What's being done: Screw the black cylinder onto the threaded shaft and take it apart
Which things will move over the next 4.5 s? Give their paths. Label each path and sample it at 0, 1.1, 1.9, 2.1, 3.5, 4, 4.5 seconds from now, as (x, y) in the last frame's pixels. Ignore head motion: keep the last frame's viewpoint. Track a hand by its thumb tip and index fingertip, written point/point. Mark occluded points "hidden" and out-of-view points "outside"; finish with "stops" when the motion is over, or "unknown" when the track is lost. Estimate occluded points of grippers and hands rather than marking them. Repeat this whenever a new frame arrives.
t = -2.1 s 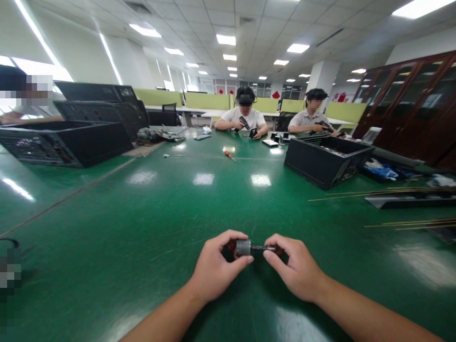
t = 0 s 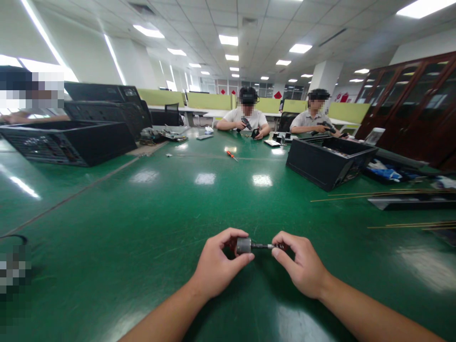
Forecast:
metal shaft with gray cylindrical head: (248, 246) (184, 238) (39, 338) (39, 338) (39, 338) hidden hidden
black cylindrical coil spring: (281, 247) hidden (265, 263) (269, 317) hidden hidden hidden
left hand: (251, 255)/(248, 239) (194, 237)/(178, 250) unknown
right hand: (273, 249)/(274, 255) (279, 233)/(281, 245) (263, 274)/(259, 267) (272, 336)/(254, 322) (273, 319)/(253, 298) (274, 322)/(253, 299) (272, 298)/(256, 279)

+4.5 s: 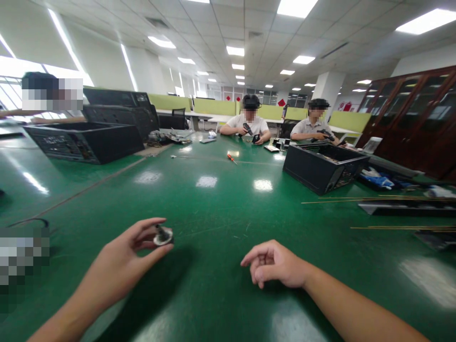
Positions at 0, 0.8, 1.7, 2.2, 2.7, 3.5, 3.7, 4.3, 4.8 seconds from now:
black cylindrical coil spring: hidden (246, 251) (253, 258) stops
right hand: (254, 280)/(243, 266) (253, 264)/(248, 248) (250, 270)/(247, 261) (249, 267)/(247, 265) stops

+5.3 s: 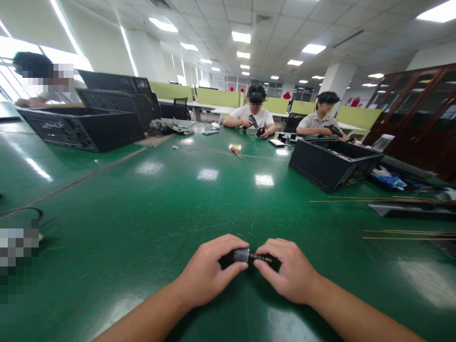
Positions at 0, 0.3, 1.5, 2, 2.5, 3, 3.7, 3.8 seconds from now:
metal shaft with gray cylindrical head: (246, 256) (245, 255) (244, 254) (243, 252) (242, 251) stops
left hand: (245, 264)/(250, 251) (244, 263)/(250, 250) (243, 262)/(249, 248) (242, 261)/(247, 247) (240, 260)/(246, 246) (238, 259)/(244, 245) stops

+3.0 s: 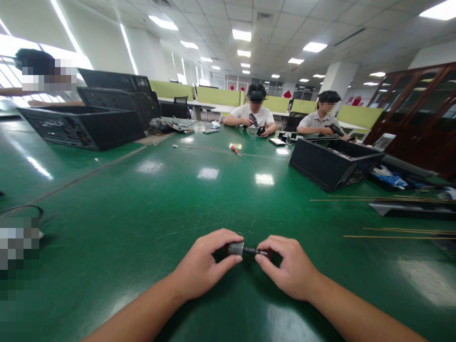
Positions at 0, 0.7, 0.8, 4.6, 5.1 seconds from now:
right hand: (259, 258)/(258, 258) (260, 257)/(258, 258) (260, 257)/(259, 257) (260, 316)/(238, 290) (259, 320)/(238, 292)

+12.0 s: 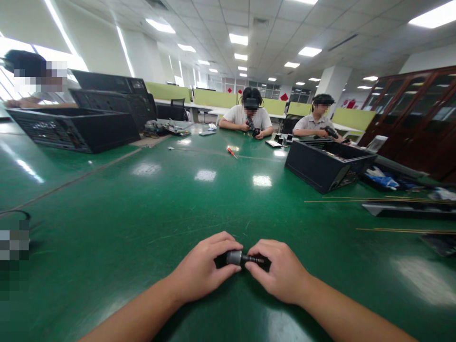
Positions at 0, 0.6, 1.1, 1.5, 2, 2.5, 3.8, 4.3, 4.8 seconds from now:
metal shaft with gray cylindrical head: (238, 257) (237, 257) (236, 255) (234, 254) (233, 252) (232, 249) (120, 230) (66, 266) outside
black cylindrical coil spring: (252, 259) (253, 258) (253, 257) (253, 255) (256, 252) (260, 251) hidden hidden (218, 273)
left hand: (237, 267)/(246, 253) (236, 265)/(244, 253) (234, 264)/(243, 251) (233, 262)/(241, 249) (232, 259)/(239, 245) (230, 256)/(238, 241) (127, 232)/(125, 225) unknown
right hand: (249, 266)/(249, 263) (249, 264)/(249, 263) (249, 264)/(249, 262) (249, 262)/(250, 261) (250, 259)/(252, 260) (251, 255)/(254, 259) (254, 250)/(255, 261) (259, 236)/(258, 241) (215, 277)/(208, 281)

